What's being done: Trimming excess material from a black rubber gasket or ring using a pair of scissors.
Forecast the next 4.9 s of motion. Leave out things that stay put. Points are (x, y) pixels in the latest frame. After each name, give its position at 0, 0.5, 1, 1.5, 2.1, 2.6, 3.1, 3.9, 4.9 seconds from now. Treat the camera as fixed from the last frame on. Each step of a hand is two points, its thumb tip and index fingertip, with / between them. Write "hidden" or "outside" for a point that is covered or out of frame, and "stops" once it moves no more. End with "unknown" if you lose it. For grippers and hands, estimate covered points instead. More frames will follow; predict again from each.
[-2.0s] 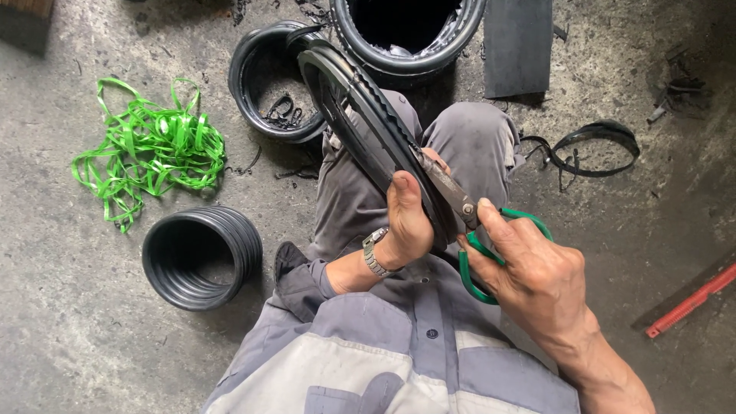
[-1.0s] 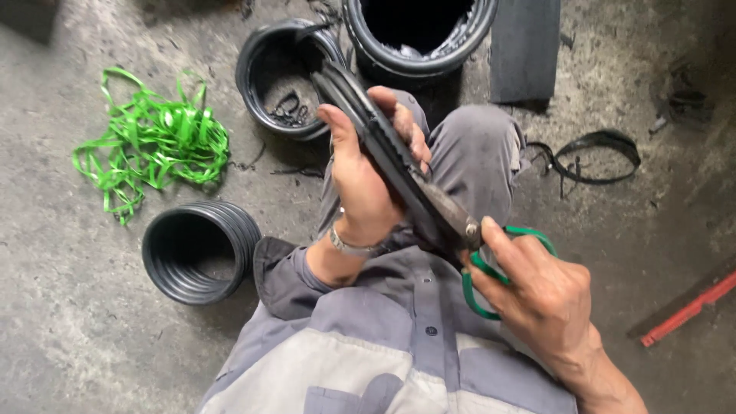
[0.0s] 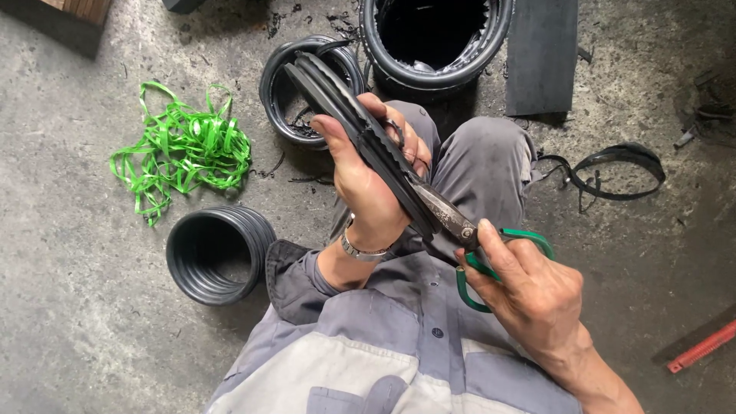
black rubber gasket ring: (362, 145) (364, 148) (370, 150) (379, 155) (383, 156) (390, 163) (376, 159) (354, 130) (362, 134)
green-handled scissors: (469, 235) (467, 234) (471, 231) (474, 227) (477, 225) (479, 223) (467, 234) (463, 227) (464, 222)
left hand: (310, 126)/(381, 109) (329, 136)/(391, 124) (355, 152)/(414, 140) (381, 172)/(435, 158) (399, 177)/(447, 165) (415, 195)/(463, 195) (309, 121)/(378, 100) (299, 121)/(366, 96) (340, 137)/(396, 124)
right hand: (465, 262)/(482, 222) (464, 260)/(479, 220) (467, 259)/(481, 218) (472, 256)/(485, 214) (472, 255)/(488, 211) (474, 255)/(490, 210) (464, 262)/(478, 220) (458, 251)/(475, 213) (459, 250)/(473, 209)

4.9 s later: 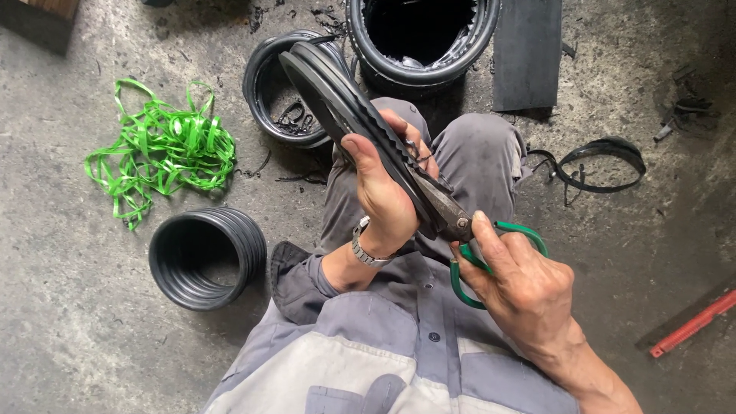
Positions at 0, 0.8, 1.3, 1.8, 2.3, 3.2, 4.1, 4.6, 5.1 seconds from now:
black rubber gasket ring: (363, 138) (366, 148) (372, 153) (376, 156) (382, 157) (396, 180) (420, 176) (415, 179) (425, 193)
green-handled scissors: (466, 227) (461, 225) (462, 221) (459, 222) (472, 234) (475, 226) (518, 226) (511, 237) (537, 214)
left hand: (341, 142)/(397, 127) (369, 173)/(424, 158) (390, 194)/(438, 183) (353, 169)/(405, 152) (344, 148)/(404, 139) (369, 192)/(426, 177) unknown
right hand: (460, 254)/(476, 214) (459, 256)/(471, 212) (463, 258)/(473, 209) (459, 257)/(469, 211) (473, 270)/(484, 225) (462, 255)/(481, 207) (495, 236)/(517, 191) (491, 249)/(514, 205) (514, 229)/(539, 183)

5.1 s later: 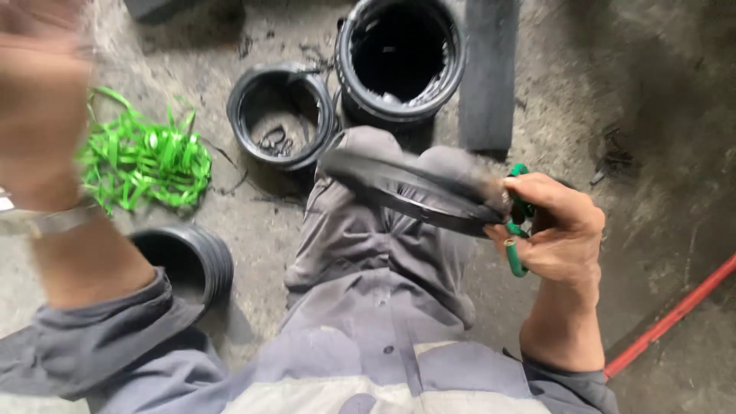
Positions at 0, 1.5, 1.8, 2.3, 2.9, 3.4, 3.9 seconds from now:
black rubber gasket ring: (414, 193) (326, 152) (330, 158) (334, 158) (333, 156) (334, 161) (337, 165)
green-handled scissors: (509, 209) (434, 236) (429, 236) (429, 233) stops
left hand: (76, 74)/(57, 54) (310, 162)/(329, 146) (303, 164)/(328, 149) (317, 171)/(339, 157) (339, 180)/(354, 163) (359, 195)/(372, 178) (377, 209)/(387, 190)
right hand: (491, 225)/(511, 182) (435, 262)/(444, 225) (431, 261)/(438, 227) (434, 258)/(439, 224) (437, 259)/(438, 220) stops

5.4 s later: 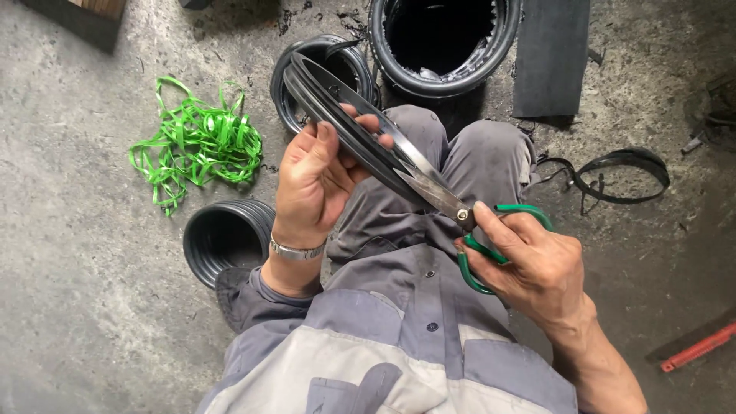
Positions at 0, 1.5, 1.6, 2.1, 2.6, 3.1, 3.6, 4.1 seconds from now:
black rubber gasket ring: (362, 129) (375, 140) (381, 143) (385, 143) (333, 120) (337, 127) (342, 130) (358, 130)
green-handled scissors: (465, 217) (467, 217) (468, 217) (480, 198) (472, 211) (454, 211) (453, 209) (461, 203)
left hand: (317, 124)/(349, 111) (387, 175)/(401, 152) (398, 186)/(411, 164) (412, 196)/(409, 134) (338, 140)/(359, 114) (324, 145)/(353, 126) (345, 152)/(371, 133) (390, 174)/(412, 153)
right hand: (463, 249)/(477, 205) (469, 253)/(478, 207) (469, 251)/(479, 205) (467, 223)/(489, 177) (464, 239)/(485, 197) (453, 242)/(465, 199) (454, 238)/(463, 196) (460, 234)/(472, 186)

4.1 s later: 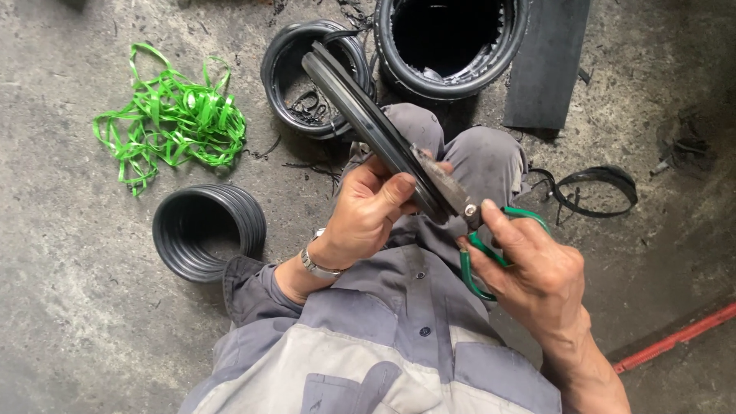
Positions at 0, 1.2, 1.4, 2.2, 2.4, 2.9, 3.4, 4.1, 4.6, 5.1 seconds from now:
black rubber gasket ring: (377, 132) (389, 138) (402, 136) (396, 141) (397, 140) (402, 144) (415, 156) (403, 133) (407, 135) (410, 138)
green-handled scissors: (473, 215) (480, 222) (501, 205) (482, 230) (482, 229) (484, 225) (502, 211) (491, 229) stops
left hand: (406, 179)/(428, 161) (422, 193)/(439, 172) (441, 210)/(453, 168) (393, 162)/(416, 144) (400, 167)/(422, 147) (421, 192)/(439, 177) (396, 163)/(412, 137) (391, 148)/(399, 122) (409, 162)/(414, 133) (428, 186)/(433, 156)
right hand: (468, 246)/(487, 199) (471, 253)/(494, 209) (481, 237)/(511, 194) (474, 260)/(498, 217) (473, 262)/(495, 216) (478, 260)/(498, 214) (484, 235)/(517, 194) (483, 260)/(509, 215) stops

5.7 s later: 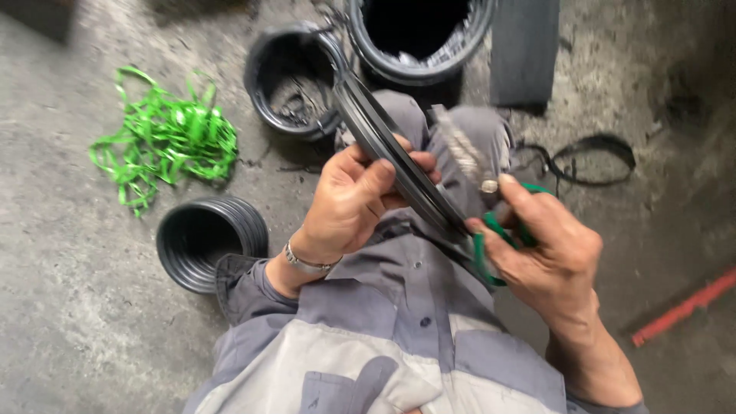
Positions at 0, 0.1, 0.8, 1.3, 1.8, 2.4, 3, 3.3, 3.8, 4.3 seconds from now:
black rubber gasket ring: (400, 155) (379, 144) (367, 134) (370, 138) (382, 144) (345, 123) (337, 138) (409, 115) (372, 117) (360, 150)
green-handled scissors: (491, 195) (499, 190) (473, 217) (468, 218) (466, 210) (477, 199) (469, 213) (503, 221) (480, 218) (452, 221)
left hand: (385, 164)/(405, 144) (351, 142)/(378, 124) (345, 136)/(368, 116) (367, 150)/(382, 130) (406, 185)/(421, 168) (330, 134)/(348, 113) (318, 136)/(337, 111) (398, 133)/(416, 114) (365, 156)/(380, 129) (350, 151)/(362, 143)
right hand: (474, 225)/(499, 177) (480, 224)/(509, 178) (468, 249)/(486, 203) (466, 251)/(480, 205) (464, 243)/(478, 195) (458, 229)/(486, 185) (453, 242)/(478, 201) (479, 240)/(515, 206) (461, 241)/(484, 204) (448, 246)/(457, 208)

